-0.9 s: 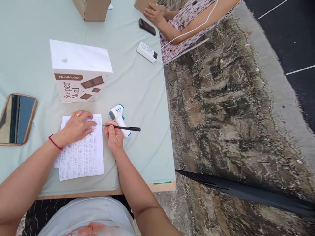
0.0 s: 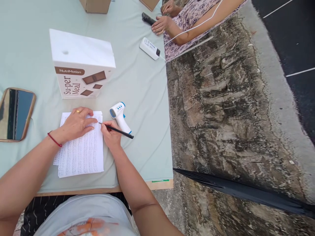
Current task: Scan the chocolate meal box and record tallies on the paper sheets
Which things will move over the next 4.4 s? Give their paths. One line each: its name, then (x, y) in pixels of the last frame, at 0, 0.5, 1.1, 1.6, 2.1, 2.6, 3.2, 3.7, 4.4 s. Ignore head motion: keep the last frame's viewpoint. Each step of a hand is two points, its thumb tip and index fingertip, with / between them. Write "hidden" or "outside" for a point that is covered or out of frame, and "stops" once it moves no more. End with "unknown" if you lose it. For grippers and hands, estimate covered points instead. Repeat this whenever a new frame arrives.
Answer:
white Super Meal chocolate box: (82, 66) (82, 66) (82, 66) (82, 66) (82, 66) (82, 66) (82, 66) (82, 66) (92, 80)
white and blue handheld scanner: (120, 116) (120, 116) (120, 116) (120, 116) (120, 116) (120, 116) (120, 116) (120, 116) (109, 118)
black pen: (117, 130) (117, 131) (117, 131) (119, 130) (118, 130) (118, 130) (119, 132) (104, 135) (105, 133)
left hand: (91, 125)/(95, 122) (91, 125)/(96, 123) (91, 125)/(96, 123) (92, 125)/(96, 123) (92, 125)/(96, 123) (92, 126)/(95, 123) (92, 125)/(95, 123) (62, 93)/(38, 79) (80, 100)/(75, 95)
right hand: (103, 124)/(101, 126) (103, 125)/(102, 126) (103, 125)/(103, 126) (105, 124)/(104, 126) (104, 124)/(103, 126) (105, 124)/(104, 126) (106, 123)/(105, 125) (111, 125)/(101, 121) (107, 125)/(104, 125)

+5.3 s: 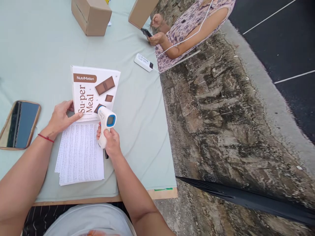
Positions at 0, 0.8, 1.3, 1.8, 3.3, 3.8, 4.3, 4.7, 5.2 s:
white Super Meal chocolate box: (94, 94) (83, 87) (66, 73) (71, 76) stops
white and blue handheld scanner: (105, 124) (120, 126) (118, 122) (121, 121) (123, 125) stops
black pen: (106, 154) (106, 154) (106, 154) (106, 154) (117, 138) stops
left hand: (83, 113)/(79, 109) (76, 109)/(67, 98) (69, 103)/(49, 85) (56, 105)/(44, 91) (94, 135)/(97, 129) stops
right hand: (103, 129)/(98, 128) (113, 130)/(113, 130) (113, 128)/(117, 124) (111, 131)/(114, 128) (103, 133)/(102, 135) stops

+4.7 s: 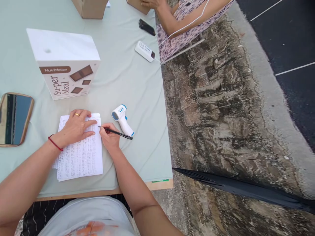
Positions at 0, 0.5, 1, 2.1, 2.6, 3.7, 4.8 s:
white Super Meal chocolate box: (65, 65) (65, 65) (65, 65) (67, 70) (85, 86) (88, 87) (81, 84)
white and blue handheld scanner: (122, 119) (122, 119) (122, 119) (118, 116) (102, 121) (100, 120) (120, 119)
black pen: (116, 132) (117, 132) (117, 133) (104, 135) stops
left hand: (93, 131)/(95, 124) (93, 131)/(95, 124) (93, 131)/(95, 124) (69, 101)/(49, 78) (78, 104)/(73, 98) (83, 111)/(76, 98) (78, 109)/(66, 86)
right hand: (102, 128)/(101, 129) (102, 127)/(101, 129) (103, 127)/(102, 129) (115, 125)/(120, 118) (97, 130)/(96, 127) (96, 127)/(94, 126) (113, 124)/(113, 121)

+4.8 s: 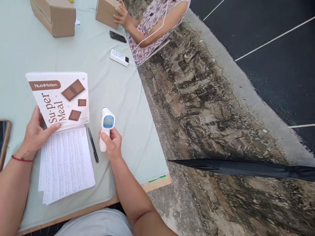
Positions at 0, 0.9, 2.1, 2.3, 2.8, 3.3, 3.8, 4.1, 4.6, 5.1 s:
white Super Meal chocolate box: (62, 100) (35, 89) stops
black pen: (93, 145) (97, 149) (108, 140) stops
left hand: (63, 125)/(49, 104) (39, 121)/(22, 114) (81, 142)/(82, 133) stops
right hand: (100, 133)/(101, 129) (97, 138)/(92, 132) (91, 139)/(91, 140) stops

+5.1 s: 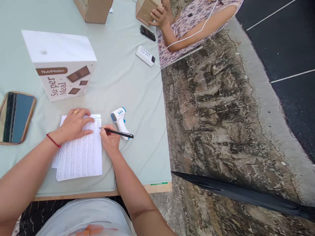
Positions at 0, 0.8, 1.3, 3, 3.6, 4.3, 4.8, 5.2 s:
white Super Meal chocolate box: (62, 66) (62, 66) (62, 66) (64, 72) (87, 88) (86, 87) (89, 85) (92, 89)
white and blue handheld scanner: (120, 121) (120, 121) (120, 121) (118, 118) (98, 119) (99, 121) (99, 124) (108, 125)
black pen: (117, 132) (117, 132) (116, 132) (105, 146) stops
left hand: (91, 131)/(92, 122) (91, 130)/(92, 122) (91, 130)/(92, 122) (66, 96)/(47, 80) (79, 107)/(74, 95) (78, 103)/(72, 94) (86, 109)/(74, 92) (84, 111)/(73, 97)
right hand: (103, 129)/(101, 130) (103, 129)/(101, 130) (103, 129)/(101, 131) (114, 128)/(121, 121) (95, 125)/(92, 129) (95, 124)/(92, 126) (94, 126)/(92, 126) (100, 129)/(98, 126)

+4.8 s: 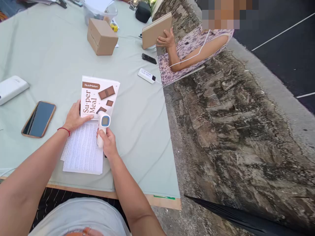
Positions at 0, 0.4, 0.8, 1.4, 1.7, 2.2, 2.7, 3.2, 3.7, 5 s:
white Super Meal chocolate box: (98, 97) (101, 101) (89, 91) (96, 93) (97, 93) (99, 93) stops
white and blue handheld scanner: (103, 127) (110, 127) (119, 123) (122, 127) stops
black pen: (107, 144) (107, 144) (107, 144) (110, 143) (118, 139) stops
left hand: (94, 116)/(86, 103) (93, 119)/(85, 107) (85, 108)/(78, 101) (94, 117)/(80, 99) (93, 116)/(80, 98) (90, 116)/(82, 98) stops
right hand: (100, 130)/(99, 131) (105, 133)/(104, 131) (113, 128)/(120, 124) (110, 134)/(108, 127) (110, 130)/(109, 128) (109, 130)/(106, 129) (106, 132)/(104, 132) stops

